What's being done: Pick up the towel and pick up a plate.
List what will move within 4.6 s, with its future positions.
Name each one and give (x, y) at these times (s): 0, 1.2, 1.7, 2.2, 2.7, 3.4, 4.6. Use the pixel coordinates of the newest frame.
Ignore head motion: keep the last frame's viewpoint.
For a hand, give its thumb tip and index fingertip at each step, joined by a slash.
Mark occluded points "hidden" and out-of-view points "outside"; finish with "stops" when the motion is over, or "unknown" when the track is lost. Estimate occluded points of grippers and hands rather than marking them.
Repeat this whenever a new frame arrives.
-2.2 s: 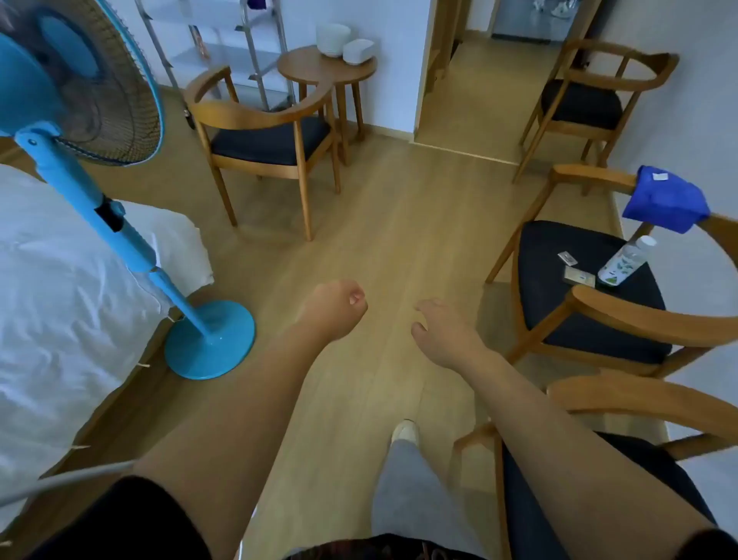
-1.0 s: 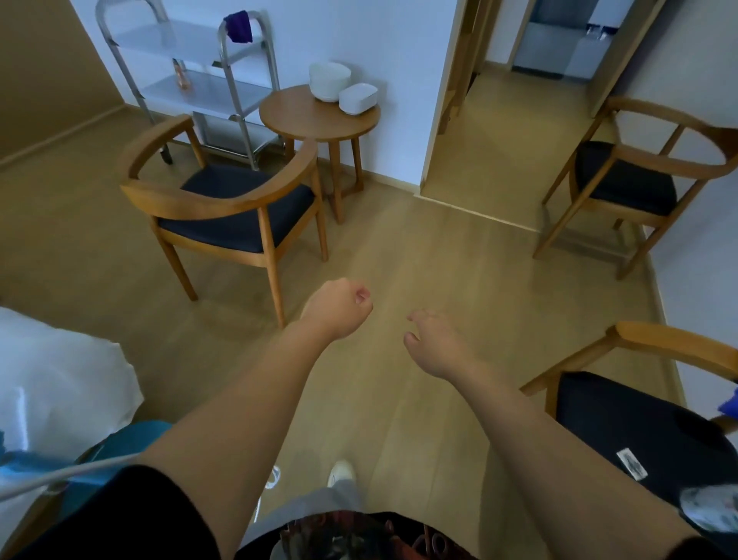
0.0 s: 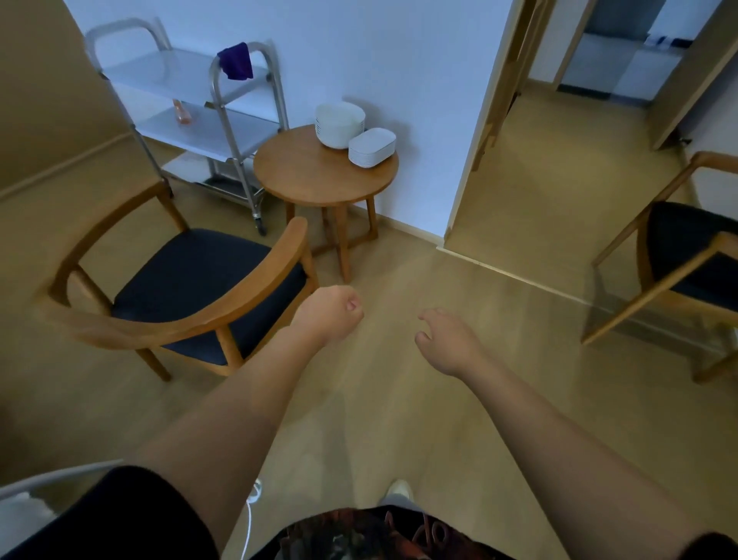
left hand: (356, 304)/(360, 306) (332, 162)/(334, 167) (320, 142)/(320, 148) (307, 118)/(306, 125) (293, 101)/(292, 107) (251, 74)/(253, 81) (211, 60)/(214, 65)
right hand: (420, 330)/(421, 316) (383, 168)/(383, 173) (358, 144)/(358, 143) (336, 121)/(332, 122) (321, 110)/(318, 110) (272, 86)/(275, 85) (219, 70)/(224, 55)

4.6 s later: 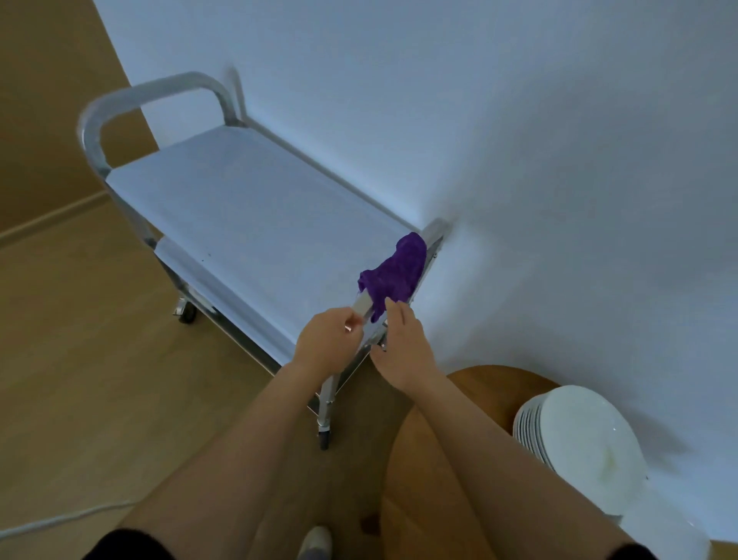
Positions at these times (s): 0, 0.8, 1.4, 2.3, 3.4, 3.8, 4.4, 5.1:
purple towel: (394, 272) (383, 294) (454, 519) outside outside (547, 547) outside (560, 559)
left hand: (357, 319)/(360, 320) (396, 351)/(377, 307) (450, 516)/(451, 531) outside (607, 508)/(590, 518) (551, 449)/(541, 454) (547, 439)/(544, 455) (545, 461)/(555, 469)
right hand: (370, 338)/(386, 293) (417, 311)/(410, 322) (507, 533)/(497, 553) outside outside (583, 546)/(591, 537) outside/(608, 552) outside

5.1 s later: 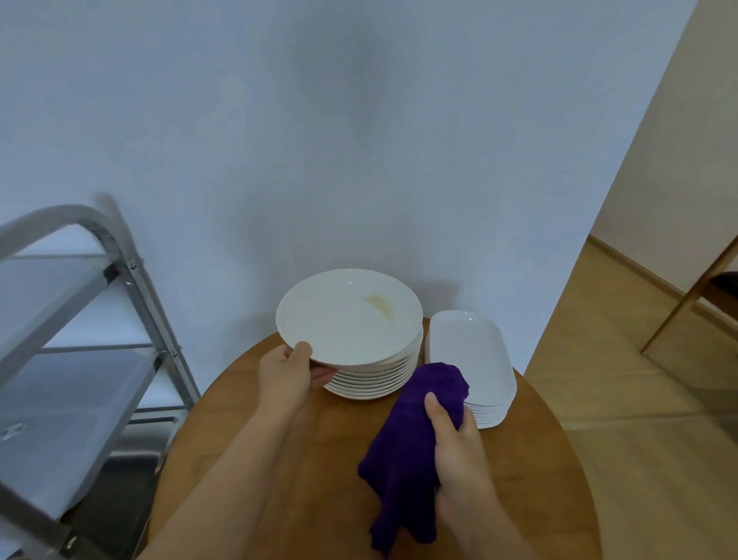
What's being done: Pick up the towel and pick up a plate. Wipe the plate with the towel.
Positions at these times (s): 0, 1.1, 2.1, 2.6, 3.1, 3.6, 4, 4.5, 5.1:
purple towel: (411, 445) outside outside (378, 545) outside (392, 487) outside outside outside
round white plate: (349, 315) (341, 559) (358, 523) (334, 558) (394, 547) (308, 550) (359, 559) outside (387, 549)
left hand: (306, 348)/(315, 345) (233, 556)/(253, 553) (199, 540)/(251, 537) (195, 546)/(255, 518) (230, 551)/(295, 507) outside/(197, 541) outside outside/(226, 528) (231, 550)/(308, 502)
right hand: (423, 391)/(440, 391) (542, 527)/(532, 528) outside/(210, 558) outside (297, 522)/(293, 448) outside/(387, 459) outside (407, 534)/(394, 502) outside

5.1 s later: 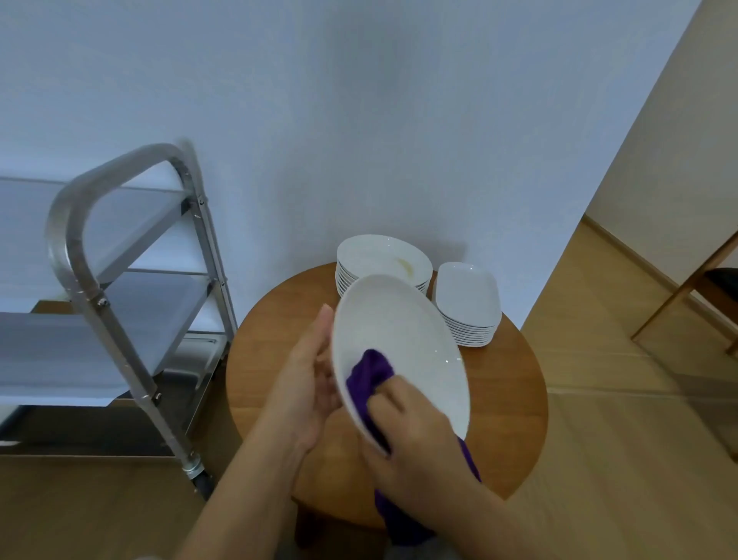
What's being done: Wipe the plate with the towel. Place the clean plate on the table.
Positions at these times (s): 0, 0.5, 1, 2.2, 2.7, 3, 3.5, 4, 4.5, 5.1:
purple towel: (367, 387) (438, 473) (387, 390) (438, 380) (414, 374) (399, 374) (396, 353) (398, 372) (363, 419) (413, 413)
round white plate: (401, 352) (388, 366) (359, 399) (375, 341) (368, 346) (368, 326) (361, 349) (334, 335) (329, 350) (327, 373)
left hand: (331, 306)/(358, 319) (345, 370)/(340, 351) (377, 374)/(357, 329) (324, 327)/(355, 310) (340, 314)/(346, 305) (361, 331)/(377, 333) (364, 316)/(380, 315) (292, 312)/(291, 300) (329, 328)/(321, 334) (362, 394)/(368, 362)
right hand: (344, 453)/(347, 426) (433, 348)/(430, 333) (351, 389)/(324, 274) (438, 339)/(427, 326) (430, 346)/(433, 342) (420, 355)/(425, 360) (388, 296)/(395, 259) (382, 379)/(385, 340) (346, 386)/(341, 367) (420, 375)/(421, 371)

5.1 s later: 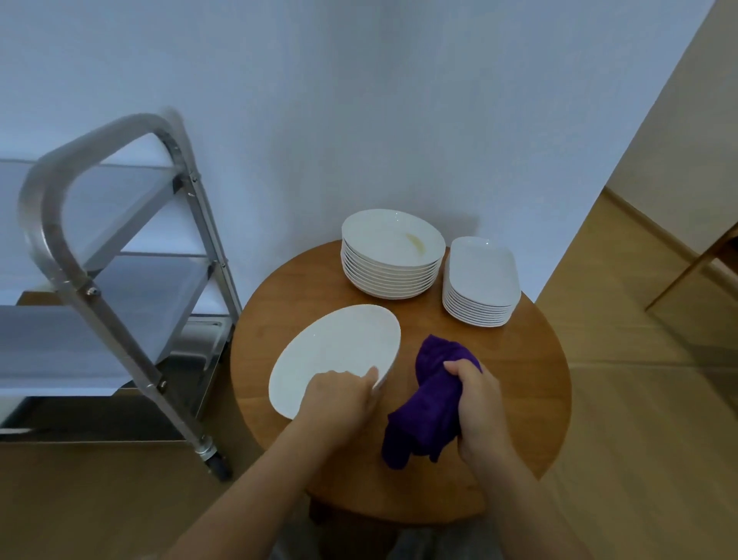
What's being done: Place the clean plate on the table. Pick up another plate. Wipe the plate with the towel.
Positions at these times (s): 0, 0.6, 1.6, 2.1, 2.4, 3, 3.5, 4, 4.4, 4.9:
purple towel: (431, 404) (427, 374) (426, 344) (426, 340) (466, 439) (395, 304) (400, 454) (435, 384) (362, 462) (405, 336)
round white plate: (336, 358) (347, 285) (299, 460) stops
round white plate: (393, 238) (393, 238) (402, 219) (429, 229) (443, 348) (417, 512) (443, 523) (425, 468) (449, 452) (510, 557)
left hand: (375, 382)/(380, 349) (381, 351)/(361, 343) (355, 254)/(356, 255) (363, 283)/(369, 286) (325, 302)/(339, 326) (339, 352)/(366, 347) (340, 345)/(381, 348) (326, 341)/(343, 329) (323, 351)/(332, 355) (364, 358)/(391, 342)
right hand: (438, 364)/(438, 358) (433, 338)/(438, 329) (429, 314)/(437, 307) (441, 287)/(447, 284) (469, 380)/(465, 364) (382, 395)/(380, 301) (362, 410)/(336, 353) (409, 406)/(443, 333) (349, 485)/(348, 477) (374, 351)/(414, 293)

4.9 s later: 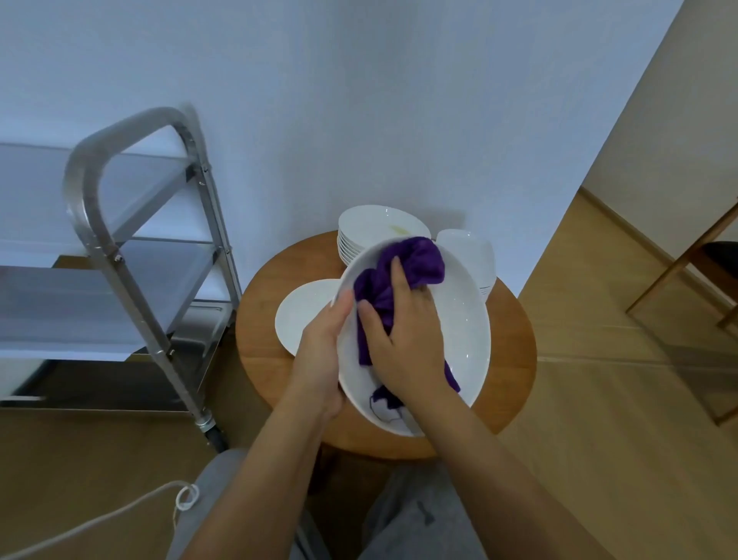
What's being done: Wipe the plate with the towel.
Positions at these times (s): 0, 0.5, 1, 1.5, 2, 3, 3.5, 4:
purple towel: (385, 289) (347, 377) (409, 337) (395, 341) (373, 402) (388, 318) (443, 357) (448, 365)
round white plate: (417, 335) (391, 331) (403, 364) (390, 374) (396, 350) (362, 389) (376, 331) (380, 338)
left hand: (351, 296)/(373, 289) (309, 308)/(335, 303) (331, 324)/(363, 316) (317, 339)/(351, 329) (340, 313)/(345, 313) (384, 366)/(376, 324) (336, 347)/(338, 290) (291, 284)/(346, 279)
right hand: (360, 298)/(394, 256) (340, 440)/(327, 389) (383, 393)/(395, 339) (361, 357)/(390, 288) (355, 418)/(370, 406) (381, 360)/(343, 255) (437, 310)/(437, 255) (434, 297)/(436, 282)

